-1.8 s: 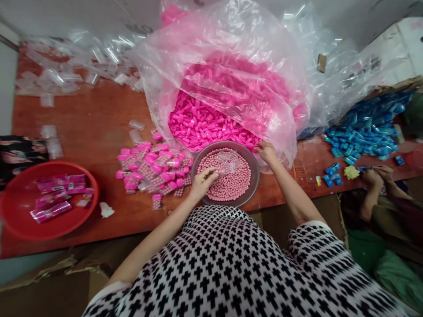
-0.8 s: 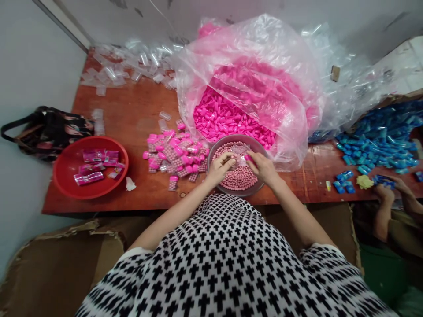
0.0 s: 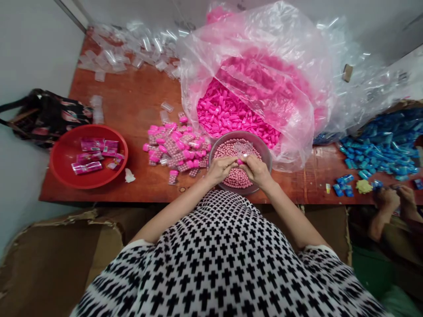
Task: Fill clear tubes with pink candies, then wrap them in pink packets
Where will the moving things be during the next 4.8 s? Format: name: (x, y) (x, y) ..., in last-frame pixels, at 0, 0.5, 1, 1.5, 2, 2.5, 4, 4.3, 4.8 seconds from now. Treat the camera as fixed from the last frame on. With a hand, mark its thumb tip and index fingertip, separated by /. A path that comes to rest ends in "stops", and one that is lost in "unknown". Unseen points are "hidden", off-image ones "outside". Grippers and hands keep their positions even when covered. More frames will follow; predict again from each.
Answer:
clear plastic tube: (235, 163) (234, 156) (234, 161) (178, 130) hidden hidden hidden hidden hidden
pink tube cap: (240, 162) (239, 154) (239, 160) (186, 129) hidden hidden hidden hidden hidden
clear plastic tube: hidden hidden hidden (241, 156) (242, 150) (242, 153) (235, 159) (237, 162) (226, 157)
left hand: (239, 166)/(242, 162) (235, 157)/(237, 153) (238, 161)/(242, 159) (187, 133)/(186, 127) (228, 158)/(230, 153) (227, 162)/(228, 157) (232, 161)/(234, 157) (234, 164)/(236, 161) (228, 159)/(230, 157)
right hand: (240, 165)/(237, 162) (256, 157)/(250, 155) (240, 158)/(237, 160) (239, 151)/(239, 151) (241, 151)/(242, 146) (243, 154)/(240, 149) (238, 162)/(235, 159) (237, 167)/(237, 166) (246, 147)/(244, 145)

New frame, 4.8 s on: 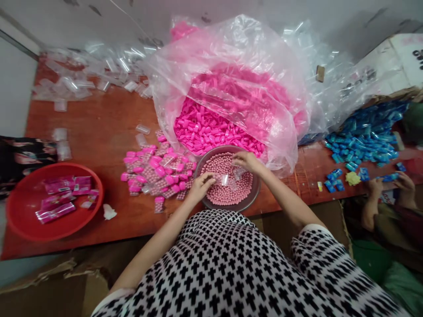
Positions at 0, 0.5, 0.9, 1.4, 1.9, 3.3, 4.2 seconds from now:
clear plastic tube: (213, 178) (203, 172) (208, 159) (215, 170) (216, 179) (219, 182) hidden
pink tube cap: hidden (219, 119) (226, 138) (224, 168) (220, 177) (224, 180) hidden
left hand: (215, 180)/(217, 176) (206, 173)/(206, 169) (208, 161)/(210, 157) (213, 170)/(213, 165) (217, 180)/(220, 174) (218, 180)/(222, 175) (213, 186)/(216, 180)
right hand: (233, 163)/(231, 160) (218, 120)/(220, 115) (221, 143)/(223, 140) (224, 171)/(221, 163) (220, 183)/(216, 174) (221, 175)/(219, 176) (226, 178)/(226, 172)

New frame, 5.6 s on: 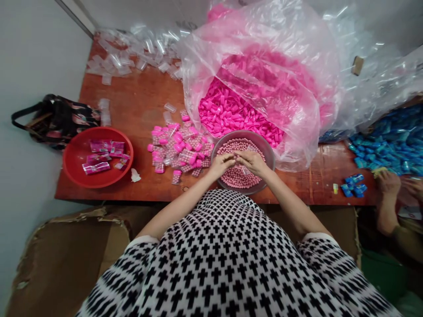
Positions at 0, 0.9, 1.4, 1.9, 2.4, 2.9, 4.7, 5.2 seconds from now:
clear plastic tube: (235, 158) (220, 145) (213, 130) (229, 136) (232, 142) (233, 147) (188, 133) hidden
pink tube cap: hidden (234, 105) (235, 112) (236, 133) (235, 137) (235, 143) (194, 127) hidden
left hand: (237, 162)/(238, 158) (223, 148)/(227, 144) (214, 130)/(216, 128) (229, 137)/(229, 135) (231, 147)/(235, 142) (235, 151)/(238, 153) (193, 134)/(192, 130) (229, 160)/(231, 155)
right hand: (238, 158)/(232, 153) (234, 108)/(231, 107) (232, 112)/(230, 111) (239, 138)/(235, 133) (239, 147)/(233, 140) (241, 152)/(233, 144) (240, 148)/(245, 133) (244, 170)/(246, 164)

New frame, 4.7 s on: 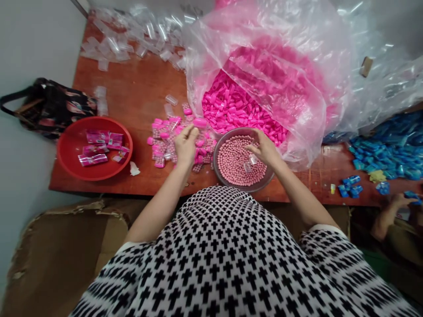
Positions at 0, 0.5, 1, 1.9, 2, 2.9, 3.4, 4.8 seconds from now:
clear plastic tube: (249, 165) (249, 166) (234, 163) (241, 157) (241, 158) (210, 142) (214, 130) (234, 153)
pink tube cap: hidden hidden hidden hidden hidden (216, 93) (244, 91) (240, 150)
left hand: (197, 130)/(196, 126) (233, 159)/(235, 153) (222, 151)/(224, 147) (238, 159)/(241, 156) (238, 159)/(241, 158) (218, 146)/(220, 145) (220, 135)/(222, 132) (235, 153)/(237, 147)
right hand: (245, 147)/(249, 132) (245, 169)/(248, 162) (231, 166)/(230, 166) (242, 162)/(239, 158) (241, 164)/(239, 161) (218, 97)/(217, 100) (243, 90)/(239, 88) (249, 149)/(245, 148)

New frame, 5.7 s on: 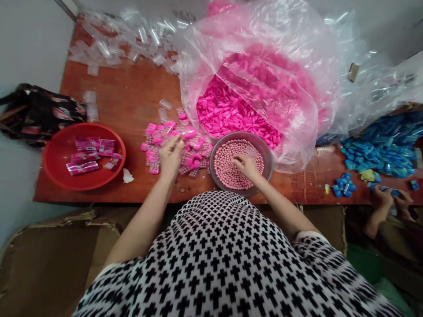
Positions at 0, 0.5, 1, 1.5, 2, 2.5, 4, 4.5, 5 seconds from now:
clear plastic tube: hidden (247, 155) (247, 152) (228, 164) (237, 160) (234, 161) (232, 160) stops
left hand: (189, 145)/(189, 139) (230, 167)/(231, 162) (226, 162)/(228, 159) (222, 162)/(223, 155) (235, 164)/(236, 158) (231, 164)/(233, 160) (234, 160)/(235, 164) (234, 165)/(232, 170) (231, 156)/(229, 155)
right hand: (232, 161)/(231, 160) (242, 158)/(244, 158) (244, 158)/(241, 158) (229, 165)/(228, 162) (237, 166)/(236, 158) (234, 166)/(234, 166) (237, 162)/(232, 156) (234, 167)/(223, 155) (226, 165)/(230, 144)

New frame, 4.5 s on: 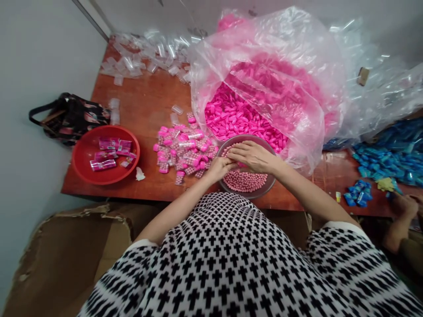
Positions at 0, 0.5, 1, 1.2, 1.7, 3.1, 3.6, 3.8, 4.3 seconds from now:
clear plastic tube: (233, 162) (235, 160) (233, 160) (233, 158) (232, 157) (178, 129) hidden hidden hidden
pink tube cap: (235, 154) (234, 151) (232, 152) (232, 151) (230, 149) (184, 127) hidden hidden hidden
clear plastic tube: hidden hidden hidden hidden hidden (251, 160) (242, 154) (243, 157) (231, 164)
left hand: (237, 166)/(236, 171) (235, 157)/(233, 157) (234, 157)/(233, 157) (233, 156)/(234, 155) (232, 153)/(231, 152) (195, 128)/(201, 131) (240, 160)/(240, 154) (241, 165)/(242, 159) (223, 165)/(224, 158)
right hand: (237, 168)/(227, 156) (230, 166)/(234, 146) (229, 163)/(233, 149) (229, 163)/(231, 147) (228, 163)/(230, 144) (254, 153)/(253, 148) (245, 157)/(245, 153) (244, 158)/(244, 154) (230, 168)/(228, 164)

